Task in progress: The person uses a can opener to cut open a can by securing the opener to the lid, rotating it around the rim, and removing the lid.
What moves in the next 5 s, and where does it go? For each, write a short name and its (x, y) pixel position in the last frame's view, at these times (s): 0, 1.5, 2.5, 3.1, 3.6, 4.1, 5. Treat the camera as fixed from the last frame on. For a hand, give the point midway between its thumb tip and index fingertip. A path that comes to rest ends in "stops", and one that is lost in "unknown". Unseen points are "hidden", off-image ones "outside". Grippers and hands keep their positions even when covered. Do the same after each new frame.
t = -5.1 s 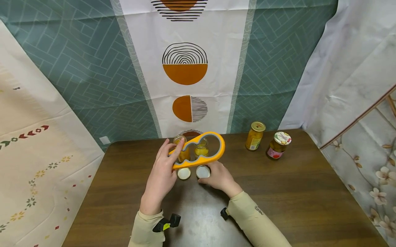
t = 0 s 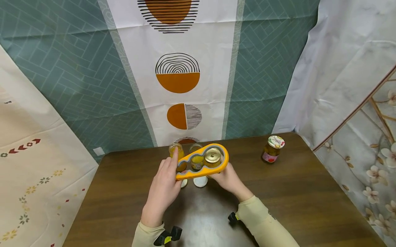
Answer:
orange and grey jar opener: (201, 161) (209, 169) (207, 172) (207, 175) (208, 173) (207, 175) (204, 168)
tall jar of yellow fruit with green label: (212, 165) (206, 176) (208, 178) (209, 179) (210, 178) (208, 179) (202, 177)
gold jar lid with white lining: (212, 156) (204, 169) (203, 174) (202, 176) (203, 174) (202, 175) (199, 169)
left hand: (179, 162) (186, 164) (189, 170) (185, 168) (185, 167) (185, 172) (179, 169)
right hand: (203, 165) (198, 178) (201, 182) (201, 183) (200, 181) (198, 183) (194, 176)

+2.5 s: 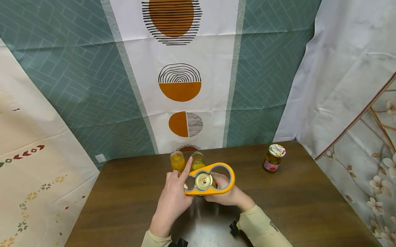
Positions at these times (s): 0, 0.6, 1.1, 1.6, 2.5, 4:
orange and grey jar opener: (208, 180) (207, 183) (209, 180) (207, 182) (205, 175) (192, 163)
tall jar of yellow fruit with green label: (209, 185) (210, 187) (211, 186) (209, 187) (202, 184) (213, 172)
gold jar lid with white lining: (204, 181) (203, 183) (204, 181) (202, 182) (200, 176) (188, 166)
left hand: (190, 177) (186, 175) (186, 174) (185, 179) (179, 176) (170, 172)
right hand: (201, 190) (202, 191) (200, 189) (198, 191) (195, 183) (205, 174)

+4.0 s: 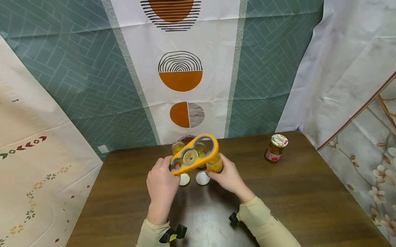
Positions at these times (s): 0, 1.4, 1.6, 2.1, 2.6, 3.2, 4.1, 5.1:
orange and grey jar opener: (194, 154) (192, 154) (194, 155) (193, 155) (194, 155) (197, 157) (202, 161) (205, 165)
tall jar of yellow fruit with green label: (214, 163) (225, 152) (224, 152) stops
gold jar lid with white lining: (190, 157) (189, 156) (191, 157) (190, 157) (191, 158) (194, 160) (199, 163) (201, 166)
left hand: (171, 163) (171, 163) (172, 163) (172, 164) (173, 163) (175, 164) (179, 165) (182, 164)
right hand: (206, 165) (222, 154) (221, 156) (221, 158) (222, 156) (219, 161) (197, 162) (198, 164)

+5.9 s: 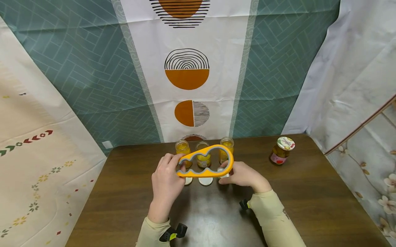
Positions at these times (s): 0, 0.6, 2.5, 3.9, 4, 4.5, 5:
glass jar with pink label: (281, 153) (281, 153) (281, 153) (282, 152) (283, 152) (282, 153) (261, 149)
white jar lid with colorful print: (286, 143) (286, 143) (286, 143) (286, 144) (286, 144) (284, 145) (263, 139)

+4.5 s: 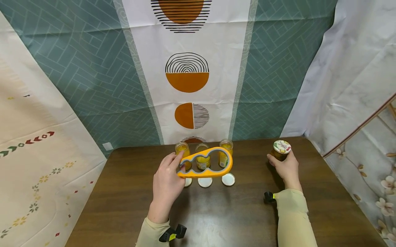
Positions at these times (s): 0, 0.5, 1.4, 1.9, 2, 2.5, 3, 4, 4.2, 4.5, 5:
orange and grey jar opener: (205, 163) (205, 163) (208, 166) (209, 169) (210, 170) (211, 168) (213, 167) (214, 172) (214, 170) (216, 168) (215, 172)
glass jar with pink label: (280, 154) (260, 150) (207, 174) (208, 177) (208, 177) (210, 175) (211, 174) (212, 178) stops
white jar lid with colorful print: (282, 147) (261, 141) (206, 167) (206, 171) (206, 171) (208, 168) (210, 168) (210, 172) (211, 171) (213, 169) (211, 172)
left hand: (181, 160) (181, 159) (179, 161) (181, 164) (182, 164) (182, 172) (184, 174) (187, 184) (188, 180) (189, 177) (191, 170)
right hand: (274, 151) (252, 148) (199, 175) (200, 178) (200, 178) (200, 175) (202, 175) (204, 178) (203, 178) (204, 176) (202, 178)

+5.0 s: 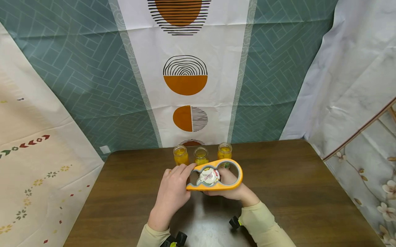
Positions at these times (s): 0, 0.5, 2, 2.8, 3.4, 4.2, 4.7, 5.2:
orange and grey jar opener: (213, 176) (212, 174) (210, 165) (201, 160) stops
glass jar with pink label: (211, 182) (209, 180) (210, 176) (219, 168) (261, 158) (253, 158) stops
white jar lid with colorful print: (209, 176) (208, 174) (206, 167) (197, 161) (198, 161) stops
left hand: (190, 175) (191, 173) (191, 170) (183, 167) stops
right hand: (200, 183) (198, 181) (198, 172) (208, 170) (248, 156) (245, 156) (245, 155) (273, 140)

